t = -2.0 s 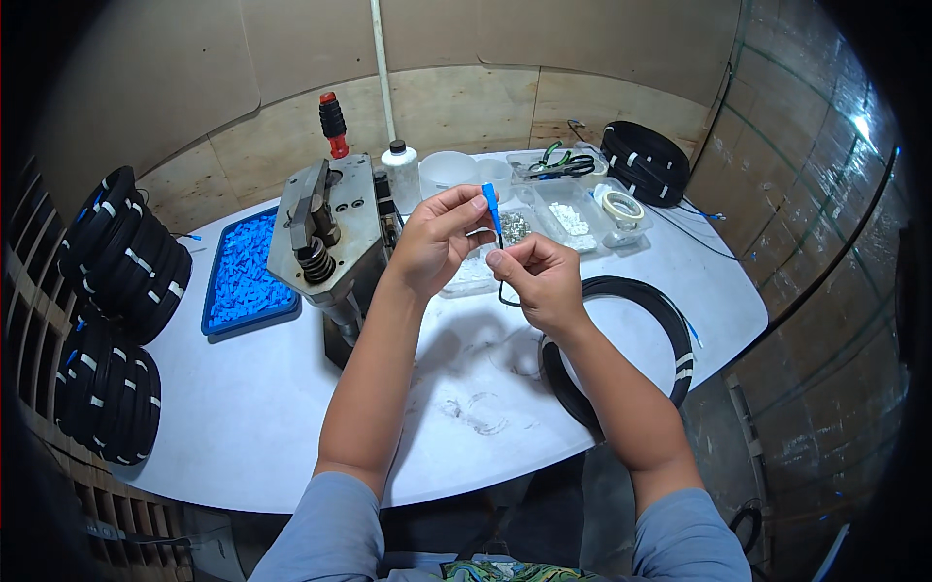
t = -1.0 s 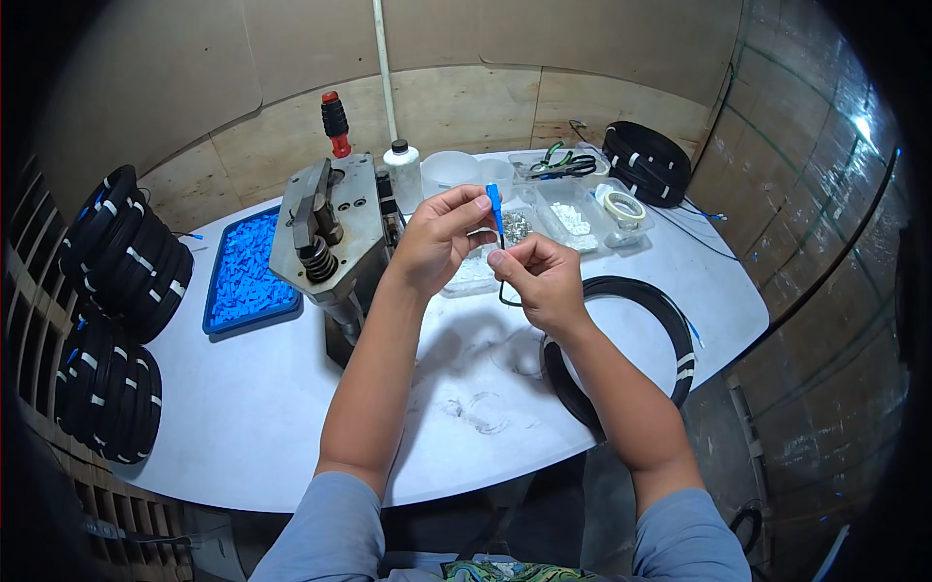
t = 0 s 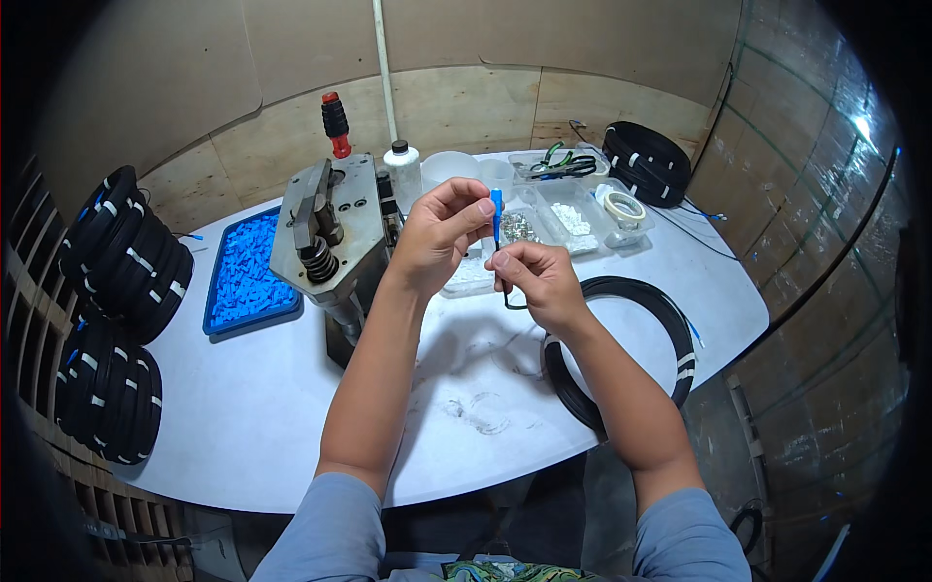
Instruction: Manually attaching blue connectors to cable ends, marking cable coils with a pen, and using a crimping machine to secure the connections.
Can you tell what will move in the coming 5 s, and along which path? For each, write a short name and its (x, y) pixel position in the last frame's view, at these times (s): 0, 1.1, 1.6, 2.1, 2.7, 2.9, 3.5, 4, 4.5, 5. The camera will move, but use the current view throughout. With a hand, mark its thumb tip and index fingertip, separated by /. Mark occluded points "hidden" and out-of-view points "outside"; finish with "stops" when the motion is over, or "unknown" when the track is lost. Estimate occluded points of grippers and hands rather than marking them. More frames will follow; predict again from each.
left hand: (485, 204)/(485, 196) (491, 211)/(496, 211) (488, 294)/(462, 287) (492, 289)/(472, 282) (492, 291)/(479, 287) (491, 290)/(476, 286) (476, 259)/(475, 255) (468, 199)/(480, 197) (466, 184)/(479, 177) (463, 187)/(471, 176)

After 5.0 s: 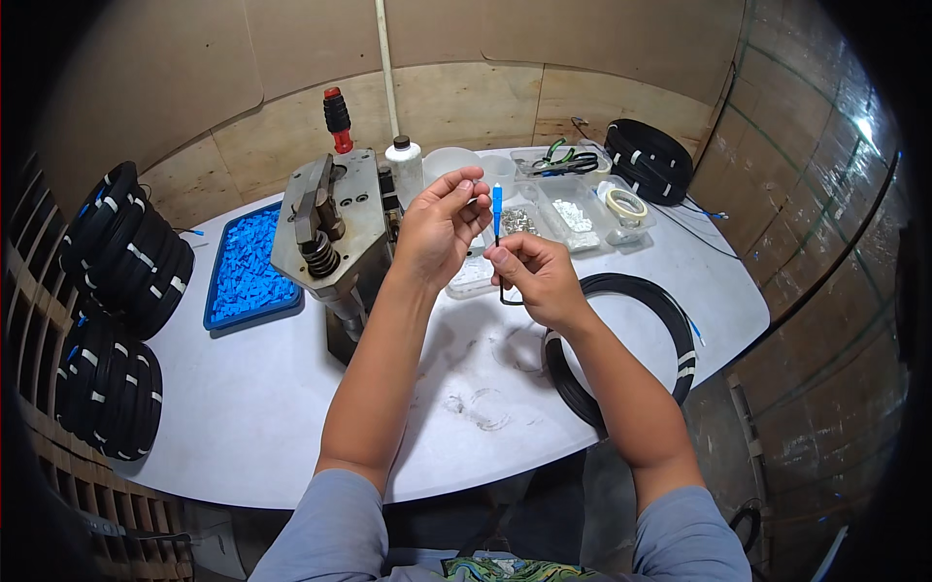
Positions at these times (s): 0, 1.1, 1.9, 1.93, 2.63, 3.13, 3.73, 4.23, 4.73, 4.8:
small white dust cap: (476, 180) (477, 181) (485, 185) (485, 186) (481, 191) (492, 182) (495, 184) stops
left hand: (466, 182)/(473, 172) (468, 181)/(475, 171) (470, 179)/(483, 175) (470, 180)/(483, 175) (475, 182)/(488, 182) (496, 199)/(495, 173) (498, 200)/(497, 181) (494, 195)/(495, 165) stops

